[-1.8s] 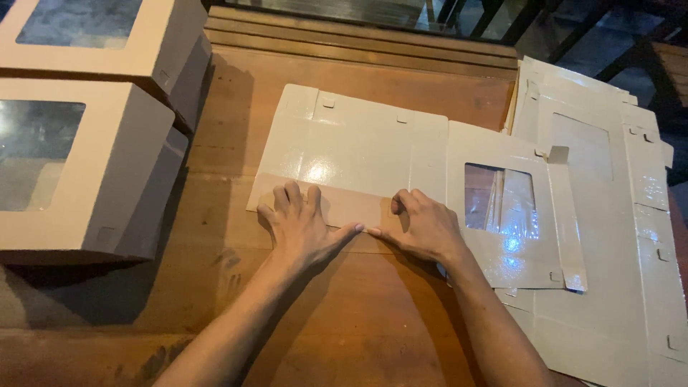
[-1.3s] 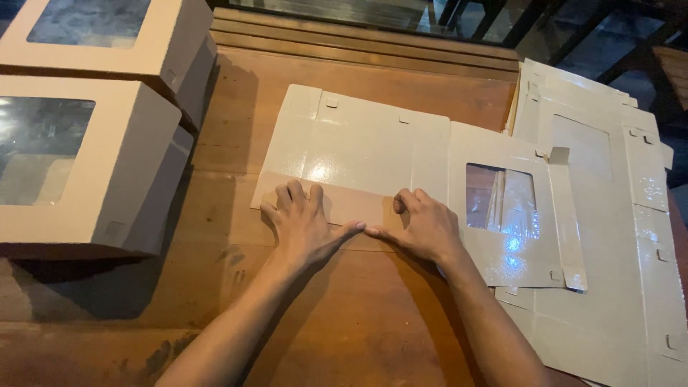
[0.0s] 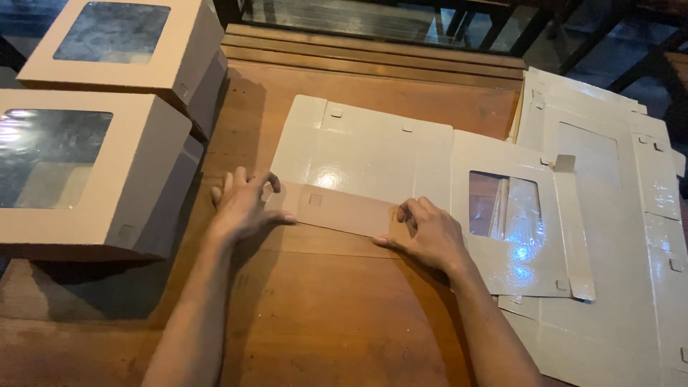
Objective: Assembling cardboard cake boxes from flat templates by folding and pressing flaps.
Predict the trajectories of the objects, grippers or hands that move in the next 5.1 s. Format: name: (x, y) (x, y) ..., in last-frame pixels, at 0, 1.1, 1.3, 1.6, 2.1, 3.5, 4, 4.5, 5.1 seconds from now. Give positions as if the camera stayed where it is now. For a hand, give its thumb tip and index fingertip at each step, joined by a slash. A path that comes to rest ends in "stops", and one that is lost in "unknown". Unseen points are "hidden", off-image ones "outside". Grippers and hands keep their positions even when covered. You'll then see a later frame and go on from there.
flat cardboard cake box template with window: (428, 180) (430, 177) (430, 175) (424, 166) (411, 164) (404, 160) stops
left hand: (295, 220)/(276, 191) (327, 224)/(318, 210) (365, 244)/(338, 216) (361, 236)/(325, 192) (344, 215)/(313, 192) (345, 223)/(308, 206) (375, 257)/(370, 223) (375, 255)/(374, 224) (387, 266)/(374, 226)
right hand: (376, 245)/(402, 223) (374, 227)/(398, 210) (377, 227)/(394, 209) (387, 238)/(393, 219) (376, 262)/(380, 224) (381, 228)/(407, 198) (379, 229)/(406, 197) (385, 233)/(406, 197) (383, 232)/(416, 190)

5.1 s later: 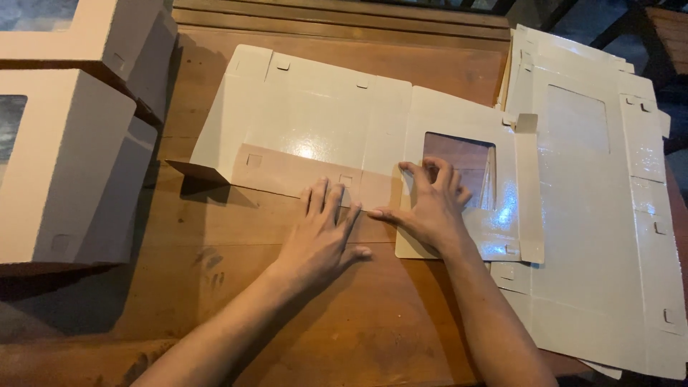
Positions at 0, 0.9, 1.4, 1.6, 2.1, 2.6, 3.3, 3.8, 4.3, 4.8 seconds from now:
left hand: (375, 252)/(359, 209) (374, 257)/(358, 208) (372, 249)/(358, 205) (367, 244)/(358, 205) (361, 240)/(358, 205) (364, 243)/(358, 206) (361, 243)/(358, 202) (360, 244)/(357, 199) (363, 247)/(359, 195) (358, 235)/(357, 196)
right hand: (369, 216)/(402, 168) (379, 218)/(403, 167) (385, 218)/(403, 167) (388, 217)/(402, 167) (382, 213)/(403, 169) (374, 213)/(401, 170) (369, 233)/(367, 213) (362, 240)/(365, 212) (360, 242)/(360, 211) (373, 239)/(368, 217)

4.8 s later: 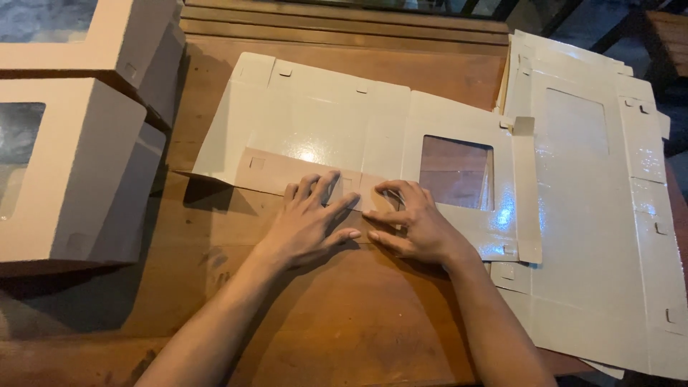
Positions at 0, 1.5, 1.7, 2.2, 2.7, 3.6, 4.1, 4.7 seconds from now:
flat cardboard cake box template with window: (385, 140) (385, 139) (385, 140) (385, 140) (385, 141) (402, 143) stops
left hand: (357, 236)/(356, 198) (356, 233)/(357, 195) (357, 234)/(357, 195) (357, 233)/(357, 196) (304, 211)/(289, 211) (261, 169)/(268, 165) (258, 165)/(257, 167) (243, 157)/(245, 159)
right hand: (372, 239)/(367, 218) (394, 230)/(389, 223) (395, 229)/(391, 225) (396, 228)/(394, 222) (383, 207)/(387, 172) (409, 189)/(431, 153) (396, 214)/(395, 177) (401, 205)/(396, 186)

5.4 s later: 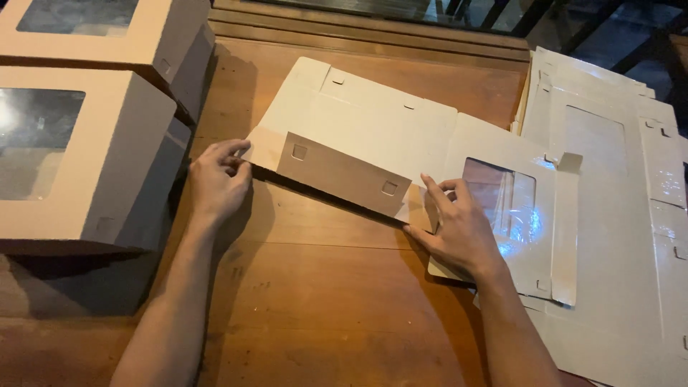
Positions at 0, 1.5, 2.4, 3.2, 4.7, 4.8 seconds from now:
flat cardboard cake box template with window: (426, 158) (374, 174) (349, 158) (361, 172) (379, 156) (379, 154)
left hand: (246, 167)/(248, 144) (333, 201)/(320, 199) (195, 142)/(267, 134) (321, 196)/(306, 157) (338, 227)/(324, 173) (340, 226)/(323, 172)
right hand: (410, 228)/(424, 178) (451, 231)/(459, 188) (405, 226)/(432, 177) (409, 216)/(430, 179) (313, 299)/(333, 290) (314, 303)/(332, 289)

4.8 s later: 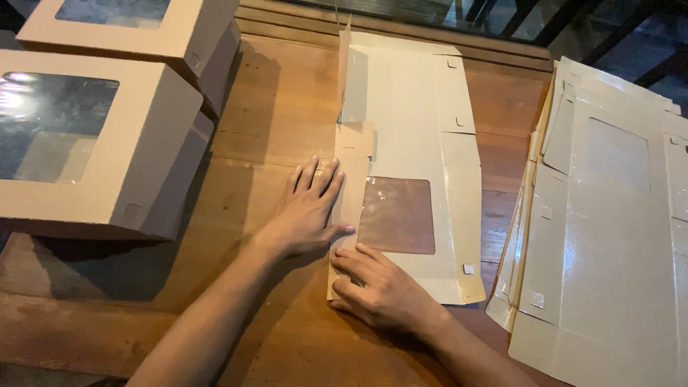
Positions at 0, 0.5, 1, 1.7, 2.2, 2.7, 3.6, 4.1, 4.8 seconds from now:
right hand: (329, 301)/(347, 288) (324, 290)/(329, 269) (334, 302)/(326, 288) (319, 294)/(339, 266) (321, 293)/(343, 234) (326, 280)/(335, 242) (324, 282)/(337, 243) (324, 289)/(336, 243) (325, 291)/(346, 232)

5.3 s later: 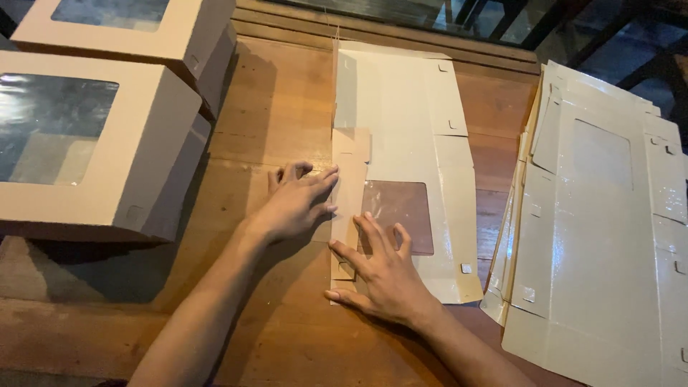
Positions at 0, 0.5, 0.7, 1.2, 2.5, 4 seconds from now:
left hand: (334, 207)/(339, 176) (343, 219)/(338, 180) (346, 225)/(337, 178) (348, 213)/(337, 174) (358, 252)/(336, 193) (371, 286)/(335, 211)
right hand: (327, 295)/(329, 244) (326, 296)/(329, 244) (327, 308)/(330, 241) (329, 306)/(331, 236) (332, 299)/(336, 228) (348, 287)/(354, 217)

